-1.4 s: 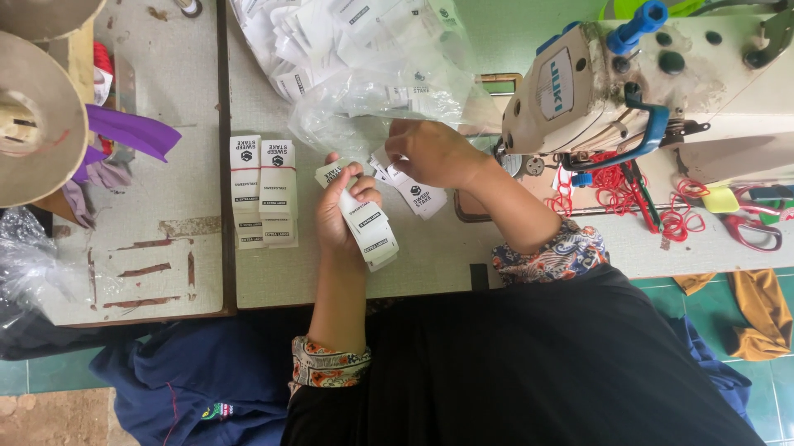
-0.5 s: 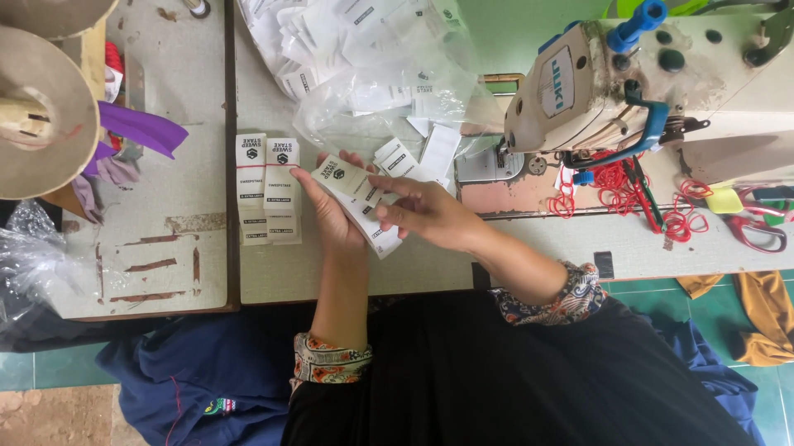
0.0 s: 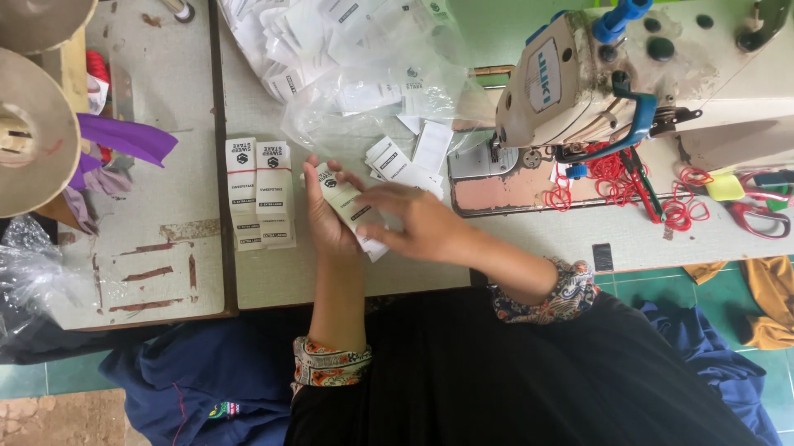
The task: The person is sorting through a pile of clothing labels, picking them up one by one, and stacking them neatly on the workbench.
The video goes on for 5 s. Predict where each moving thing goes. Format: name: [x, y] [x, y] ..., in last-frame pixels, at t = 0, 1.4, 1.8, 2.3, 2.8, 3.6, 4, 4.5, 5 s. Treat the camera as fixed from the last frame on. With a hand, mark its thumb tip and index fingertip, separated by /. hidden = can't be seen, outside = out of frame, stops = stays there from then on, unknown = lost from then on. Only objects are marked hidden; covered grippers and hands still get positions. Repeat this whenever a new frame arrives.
thick stack of white clothing labels: [354, 213] [362, 215] [364, 213] [358, 212] [379, 228] [447, 237] [440, 235] [444, 236] [428, 236]
white clothing label: hidden [381, 157] [301, 158] [344, 187] hidden hidden hidden hidden hidden
left hand: [303, 169]/[315, 160] [311, 166]/[325, 157] [320, 169]/[340, 163] [298, 172]/[322, 156] [386, 187]/[349, 130] [434, 246]/[430, 233] [441, 251]/[425, 242] [434, 247]/[426, 239] [424, 248]/[409, 239]
right hand: [356, 226]/[352, 200] [418, 158]/[379, 166] [366, 165]/[320, 136] [363, 199]/[361, 200] [383, 179]/[372, 145] [469, 235]/[459, 222] [502, 234]/[516, 181] [462, 245]/[456, 200] [460, 227]/[444, 212]

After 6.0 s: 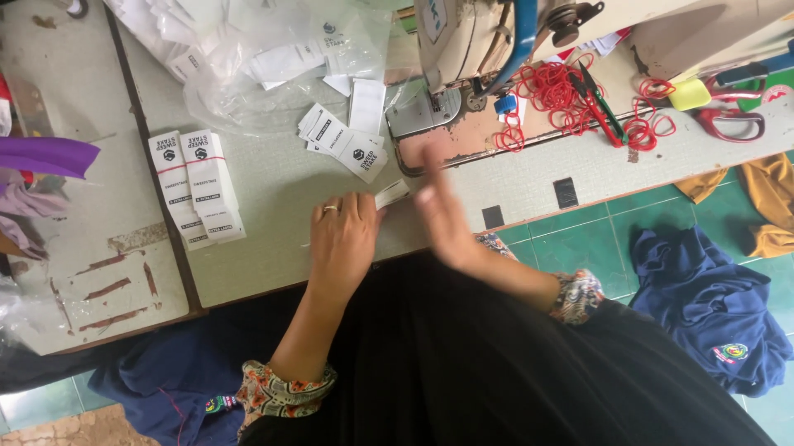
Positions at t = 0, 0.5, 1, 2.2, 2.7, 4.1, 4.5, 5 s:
thick stack of white clothing labels: [382, 198] [383, 197] [384, 201] [367, 209] [356, 220] [380, 196] [377, 197] [357, 212]
left hand: [381, 209]/[364, 213] [383, 214]/[365, 210] [390, 219]/[370, 209] [375, 219]/[351, 220] [375, 225]/[341, 221] [377, 213]/[362, 199] [372, 215]/[362, 197] [352, 201]/[360, 180]
right hand: [426, 196]/[430, 151] [417, 209]/[416, 173] [412, 201]/[411, 197] [389, 201]/[372, 187] [382, 209]/[362, 198] [433, 168]/[419, 152] [502, 105]/[508, 96] [375, 179]/[378, 171]

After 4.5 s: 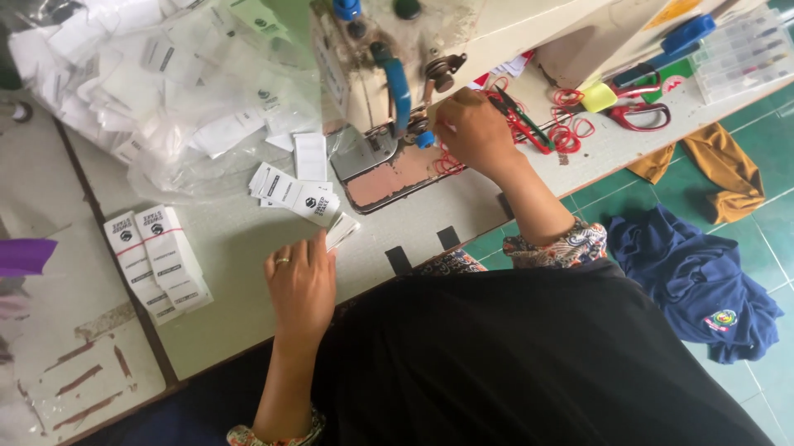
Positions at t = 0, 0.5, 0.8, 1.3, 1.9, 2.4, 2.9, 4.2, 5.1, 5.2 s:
thick stack of white clothing labels: [335, 235] [312, 255] [305, 263] [325, 280] [309, 292] [266, 252] [190, 248] [122, 270] stops
red rubber band: hidden [330, 211] [314, 229] [323, 249] [288, 245] [262, 242] [186, 243] [110, 253] stops
left hand: [333, 254]/[320, 238] [305, 245]/[311, 224] [289, 252]/[308, 242] [315, 267]/[327, 261] [318, 268]/[319, 272] [268, 253]/[226, 246] [222, 267]/[186, 262] [160, 308]/[103, 285] [271, 206]/[271, 164] [273, 212]/[283, 181]
right hand: [435, 131]/[439, 123] [326, 220]/[327, 212] [327, 222]/[327, 222] [311, 219]/[298, 196] [308, 277]/[288, 264] [271, 228]/[261, 199] [189, 225]/[172, 212] [117, 229]/[104, 219] [298, 215]/[308, 180] [309, 218]/[310, 186]

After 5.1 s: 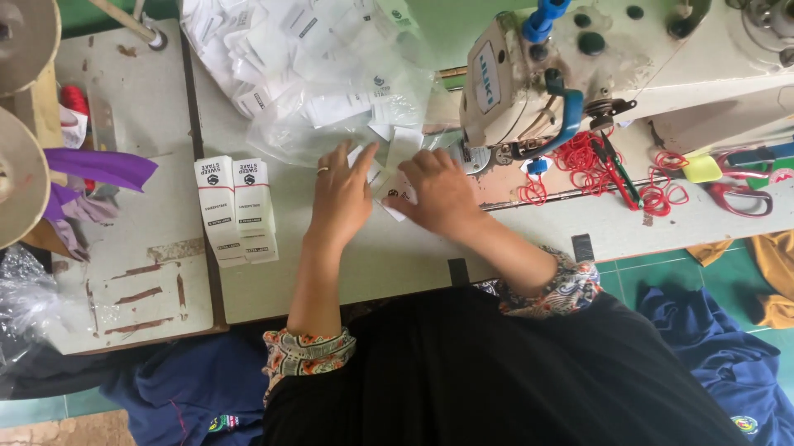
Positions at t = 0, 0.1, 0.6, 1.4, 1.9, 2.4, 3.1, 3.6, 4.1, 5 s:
loose bunch of white labels: [385, 183] [384, 181] [386, 178] [365, 187] [346, 186] [352, 183] [363, 167] [362, 167] [370, 171] [375, 180]
left hand: [360, 184]/[373, 146] [359, 191]/[377, 165] [378, 199]/[370, 183] [379, 180]/[390, 183] [328, 170]/[358, 159] [339, 174]/[354, 161] [351, 162]/[359, 150] [353, 158]/[363, 147] [360, 162]/[367, 150] [362, 168]/[332, 153]
right hand: [383, 200]/[400, 171] [390, 206]/[400, 176] [388, 181]/[383, 157] [378, 180]/[376, 162] [390, 195]/[383, 157] [400, 156]/[389, 132] [370, 179]/[370, 159] [375, 182]/[374, 157] [376, 182]/[377, 161] [374, 171]/[372, 150]

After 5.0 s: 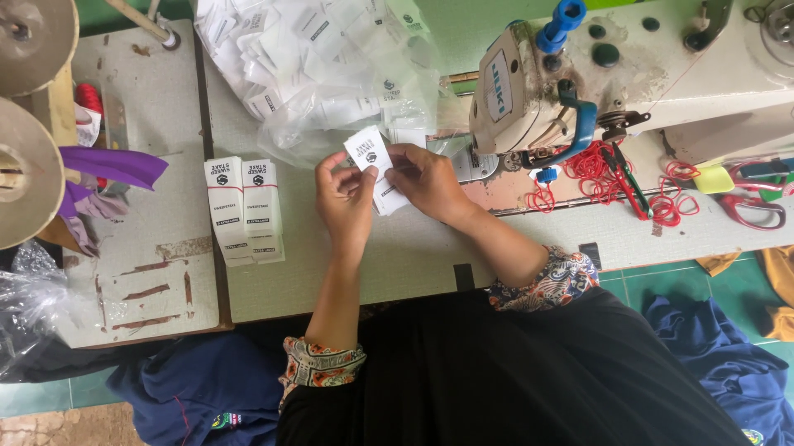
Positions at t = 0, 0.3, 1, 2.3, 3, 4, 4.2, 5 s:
loose bunch of white labels: [385, 183] [393, 183] [386, 177] [386, 186] [383, 188] [359, 200] [352, 195] [354, 185]
thin stack of white clothing labels: [371, 159] [375, 159] [330, 191] [337, 182] [338, 192] [345, 200] [341, 196] [338, 195]
left hand: [372, 171]/[342, 155] [376, 172]/[363, 168] [336, 184]/[324, 166] [364, 168]/[345, 167] [357, 167]/[351, 167] [301, 155]/[351, 148] [304, 162]/[352, 153] [313, 161]/[318, 147]
right hand: [384, 175]/[383, 153] [391, 156]/[386, 142] [388, 163]/[383, 137] [384, 160]/[376, 157] [388, 181]/[374, 148] [351, 178]/[348, 172] [355, 170]/[356, 168] [355, 220]/[350, 192]

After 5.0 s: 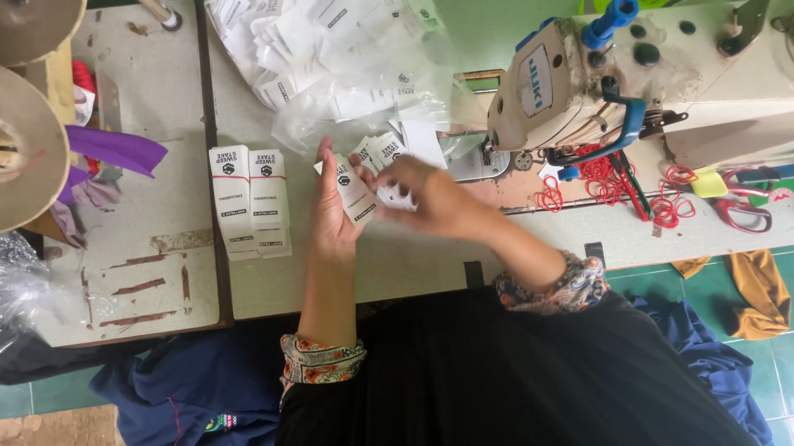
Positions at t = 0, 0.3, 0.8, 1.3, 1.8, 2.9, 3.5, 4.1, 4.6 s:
white clothing label: hidden [397, 155] [395, 158] [395, 156] [395, 158] [365, 170] [345, 195] stops
left hand: [327, 153]/[330, 139] [315, 157]/[330, 150] [342, 157]/[340, 148] [349, 157]/[343, 149] [350, 157]/[337, 152] [358, 157]/[340, 149] [325, 159]/[326, 146] [338, 160]/[335, 150] [337, 160]/[335, 150]
right hand: [378, 213]/[373, 185] [394, 186]/[381, 168] [401, 169]/[405, 151] [391, 161]/[403, 152] [394, 161]/[382, 136] [366, 155]/[362, 134] [397, 156]/[396, 142] [384, 162]/[379, 140] [384, 159]/[372, 148]

